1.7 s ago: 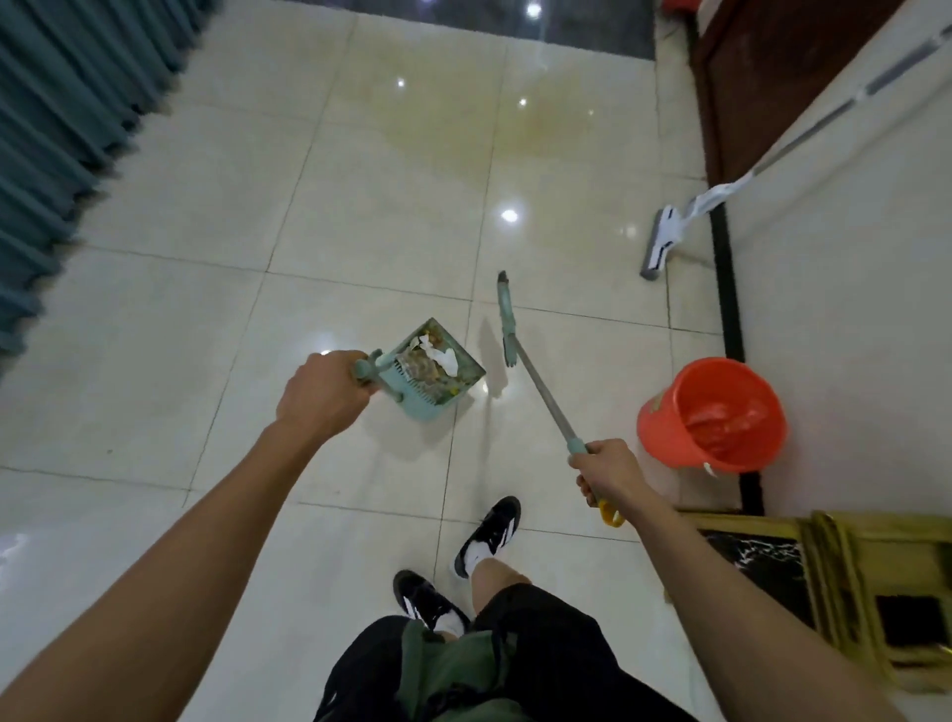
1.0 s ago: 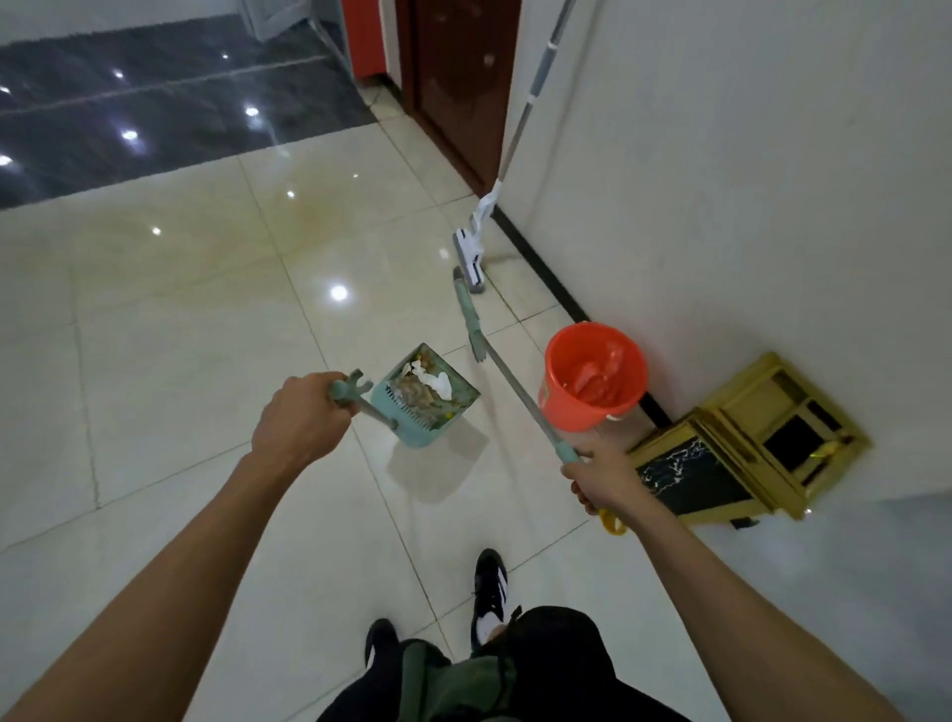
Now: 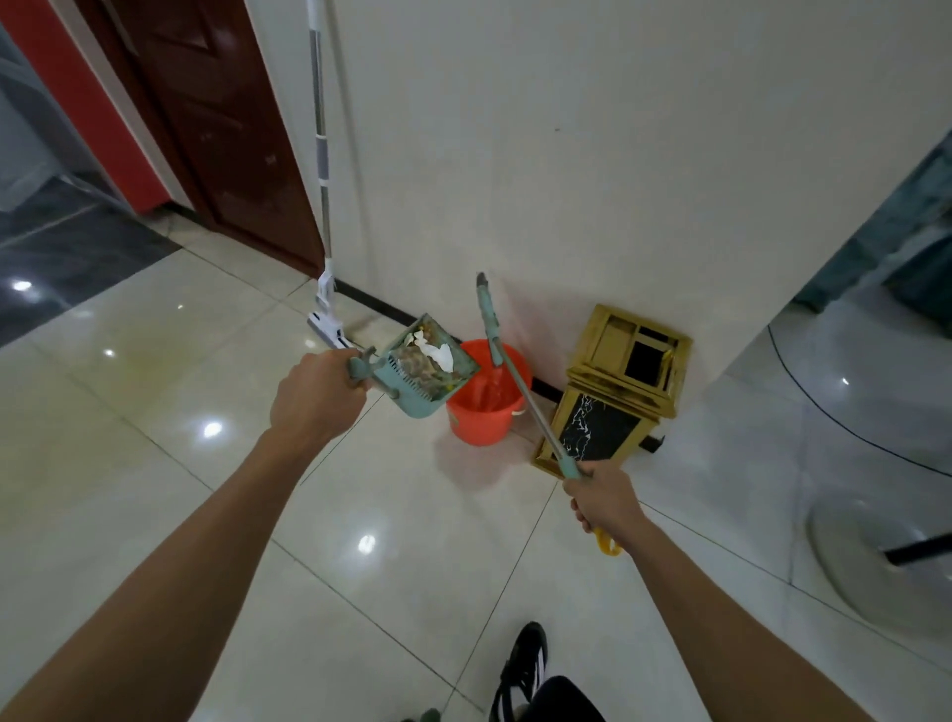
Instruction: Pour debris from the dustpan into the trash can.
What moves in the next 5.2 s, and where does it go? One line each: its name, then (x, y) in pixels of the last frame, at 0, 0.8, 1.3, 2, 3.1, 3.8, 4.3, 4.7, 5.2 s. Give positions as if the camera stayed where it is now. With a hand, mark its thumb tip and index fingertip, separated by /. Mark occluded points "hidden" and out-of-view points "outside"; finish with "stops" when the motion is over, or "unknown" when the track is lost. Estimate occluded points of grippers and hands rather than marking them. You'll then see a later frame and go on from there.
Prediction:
teal long-handled dustpan: (421, 366) (494, 332) (488, 310) (495, 310) (496, 310) (505, 318) (512, 313) (512, 315) (515, 338)
teal broom with yellow handle tip: (531, 402) (564, 377) (559, 369) (558, 355) (556, 342) (543, 317) (543, 331) (547, 344) (534, 345)
left hand: (363, 378)/(367, 379) (461, 345)/(464, 336) (473, 335)/(477, 332) (493, 353)/(497, 353) (496, 376)/(488, 375) (505, 392)/(500, 391) (519, 387)/(516, 387) (522, 390)/(516, 384) (501, 381)/(508, 378)
right hand: (571, 486)/(568, 475) (605, 454)/(600, 444) (600, 448)/(600, 435) (596, 435)/(594, 424) (599, 427)/(598, 411) (595, 415)/(594, 394) (599, 435)/(596, 417) (606, 451)/(604, 441) (589, 447)/(585, 442)

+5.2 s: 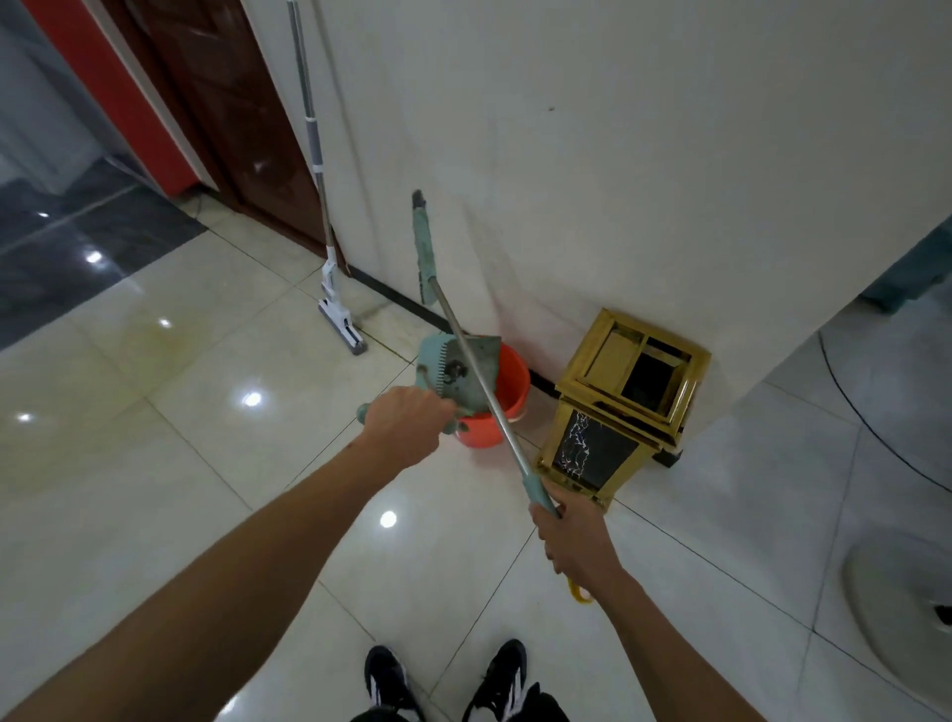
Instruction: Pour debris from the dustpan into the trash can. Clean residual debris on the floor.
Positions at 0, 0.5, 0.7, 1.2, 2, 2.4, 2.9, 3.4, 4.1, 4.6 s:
teal long-handled dustpan: (454, 372) (304, 460) (224, 589) outside outside outside outside outside outside outside
teal broom with yellow handle tip: (480, 378) (372, 437) (304, 516) outside outside outside outside outside outside outside
left hand: (432, 423)/(443, 418) (252, 527)/(262, 518) (161, 688)/(179, 671) outside outside outside outside outside outside outside
right hand: (532, 505)/(529, 496) (438, 536)/(428, 515) (382, 607)/(381, 576) outside outside outside outside outside outside outside

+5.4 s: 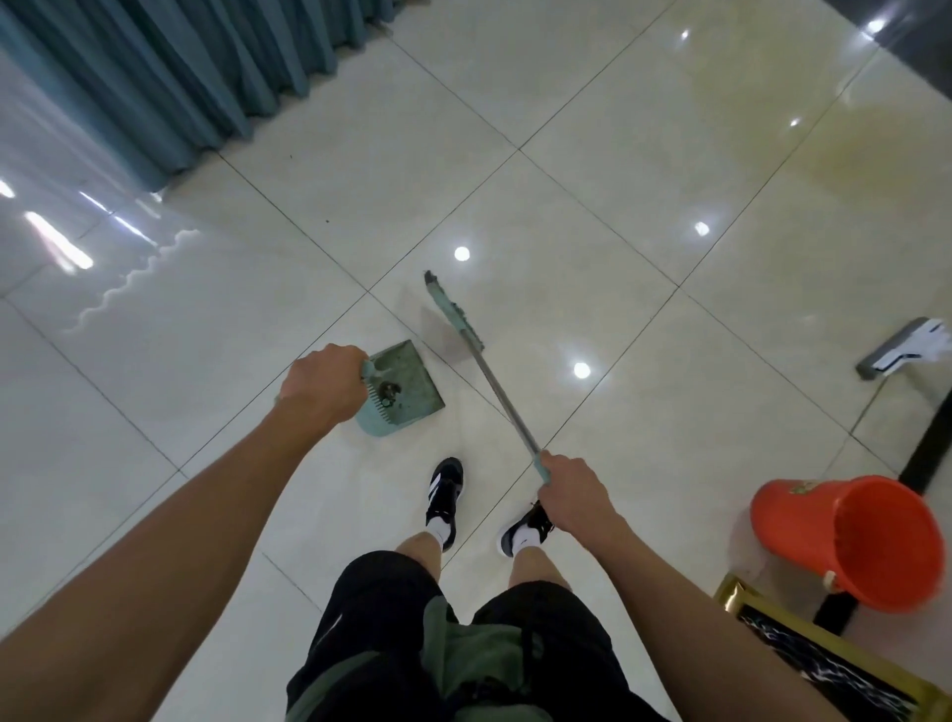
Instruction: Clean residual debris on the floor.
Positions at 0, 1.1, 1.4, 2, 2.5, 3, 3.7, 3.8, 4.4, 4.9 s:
teal long-handled dustpan: (396, 390) (704, 329) (951, 365) outside outside outside outside outside outside outside
teal broom with yellow handle tip: (501, 396) (778, 412) outside outside outside outside outside outside outside outside
left hand: (344, 380)/(361, 376) (667, 297)/(666, 307) (901, 328)/(906, 330) outside outside outside outside outside outside outside
right hand: (554, 484)/(542, 457) (757, 512)/(762, 489) (939, 583)/(947, 561) outside outside outside outside outside outside outside

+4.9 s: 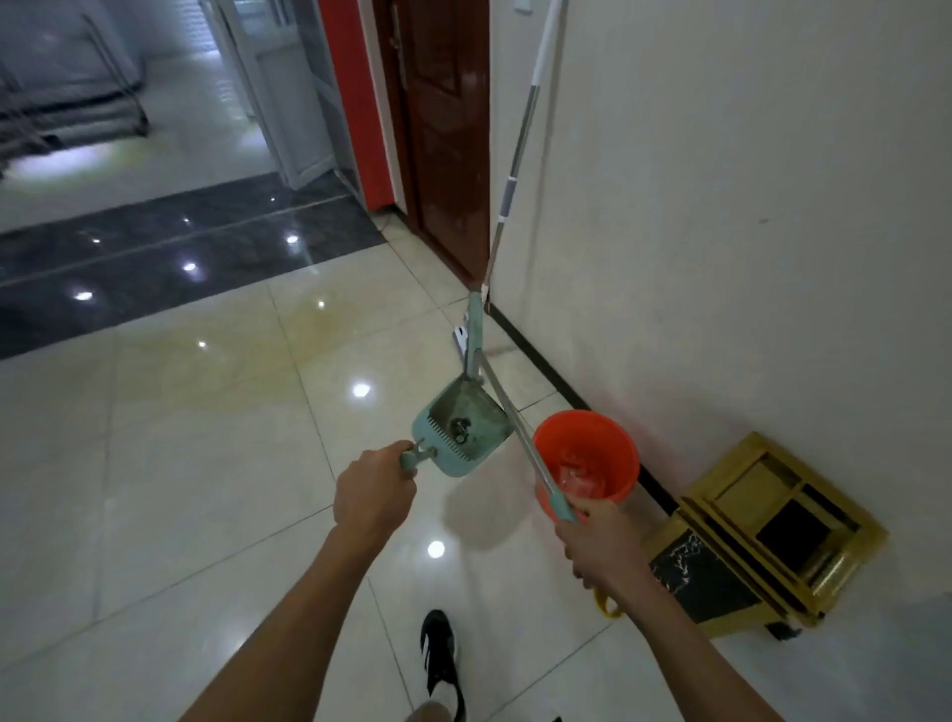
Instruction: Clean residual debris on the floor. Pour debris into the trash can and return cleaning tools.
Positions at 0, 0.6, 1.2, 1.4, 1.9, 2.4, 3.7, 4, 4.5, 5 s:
teal long-handled dustpan: (460, 427) (439, 457) (489, 413) (501, 402) (519, 399) (520, 394) (524, 397) (528, 400) (545, 417) (533, 408)
teal broom with yellow handle tip: (512, 417) (470, 429) (525, 377) (535, 364) (540, 345) (533, 329) (520, 355) (523, 344) (546, 347) (543, 348)
left hand: (406, 464)/(413, 460) (377, 428)/(386, 425) (461, 339)/(465, 340) (480, 321)/(483, 323) (497, 303)/(504, 305) (516, 301)/(526, 294) (517, 317)/(529, 307) (520, 304)/(532, 302) (548, 296)/(547, 296) (532, 266)/(532, 264)
right hand: (564, 527)/(555, 511) (482, 433)/(481, 437) (541, 351)/(539, 361) (551, 329)/(547, 335) (550, 295)/(547, 304) (537, 268)/(536, 273) (554, 323)/(547, 327) (557, 337)/(553, 327) (575, 337)/(570, 337) (597, 280)/(589, 290)

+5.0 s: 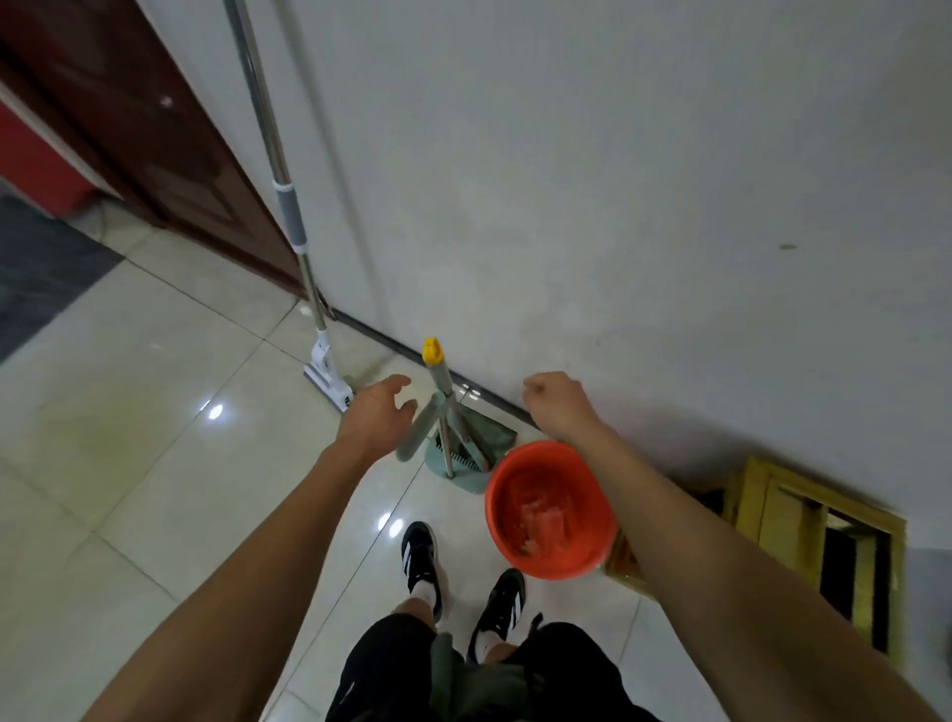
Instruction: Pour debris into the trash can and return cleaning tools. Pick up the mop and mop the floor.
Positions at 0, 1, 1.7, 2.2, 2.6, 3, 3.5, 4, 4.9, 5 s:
white sponge mop with metal pole: (293, 220) (293, 220) (301, 206) (238, 243) (122, 344) (29, 487) (18, 626) (192, 689) (343, 681) (358, 683)
left hand: (413, 399)/(406, 380) (234, 278)/(229, 264) (280, 215)/(285, 196) (235, 256)/(237, 243) (122, 356)/(134, 346) (26, 510)/(27, 496) (15, 657)/(14, 631) (182, 704)/(176, 672) (314, 702)/(301, 689) (329, 681)/(326, 681)
right hand: (533, 394)/(525, 409) (285, 206)/(299, 199) (258, 152)/(277, 157) (174, 199)/(185, 196) (39, 331)/(17, 327) outside outside outside outside outside

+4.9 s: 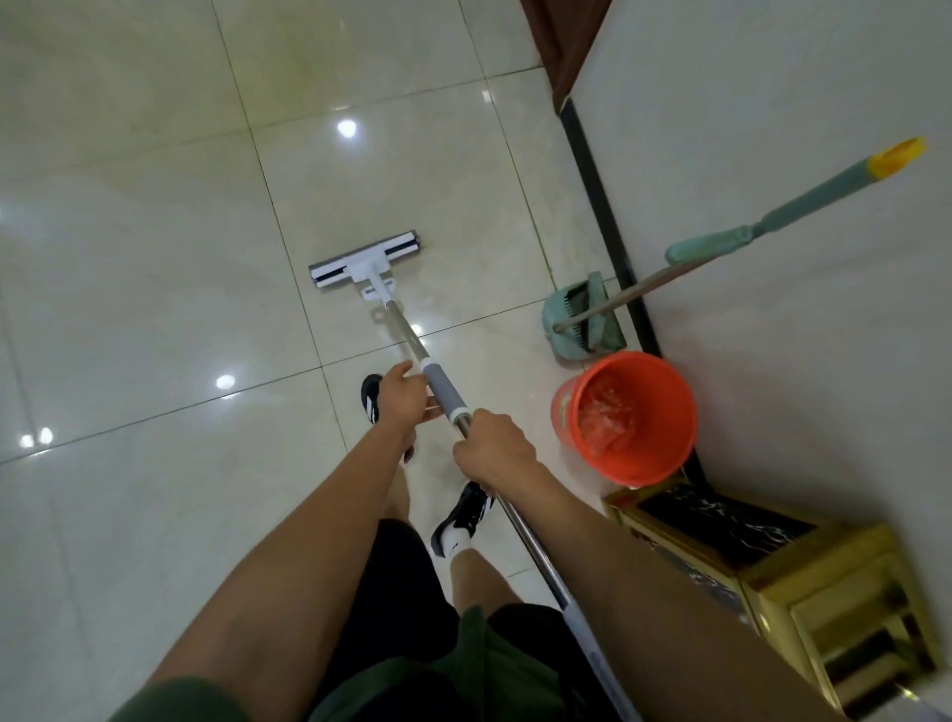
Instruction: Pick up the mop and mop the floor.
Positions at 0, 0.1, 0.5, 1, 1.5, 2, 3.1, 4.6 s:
white sponge mop with metal pole: (445, 392) (450, 398) (443, 373) (402, 350) (188, 250) (21, 126) outside outside
left hand: (424, 385)/(410, 369) (440, 381)/(425, 381) (447, 366)/(442, 364) (408, 333)/(402, 334) (225, 252)/(225, 264) (78, 156)/(89, 176) outside outside
right hand: (465, 447)/(469, 435) (468, 451)/(470, 448) (462, 417)/(463, 410) (428, 397)/(430, 389) (224, 281)/(227, 285) (71, 143)/(79, 150) outside outside

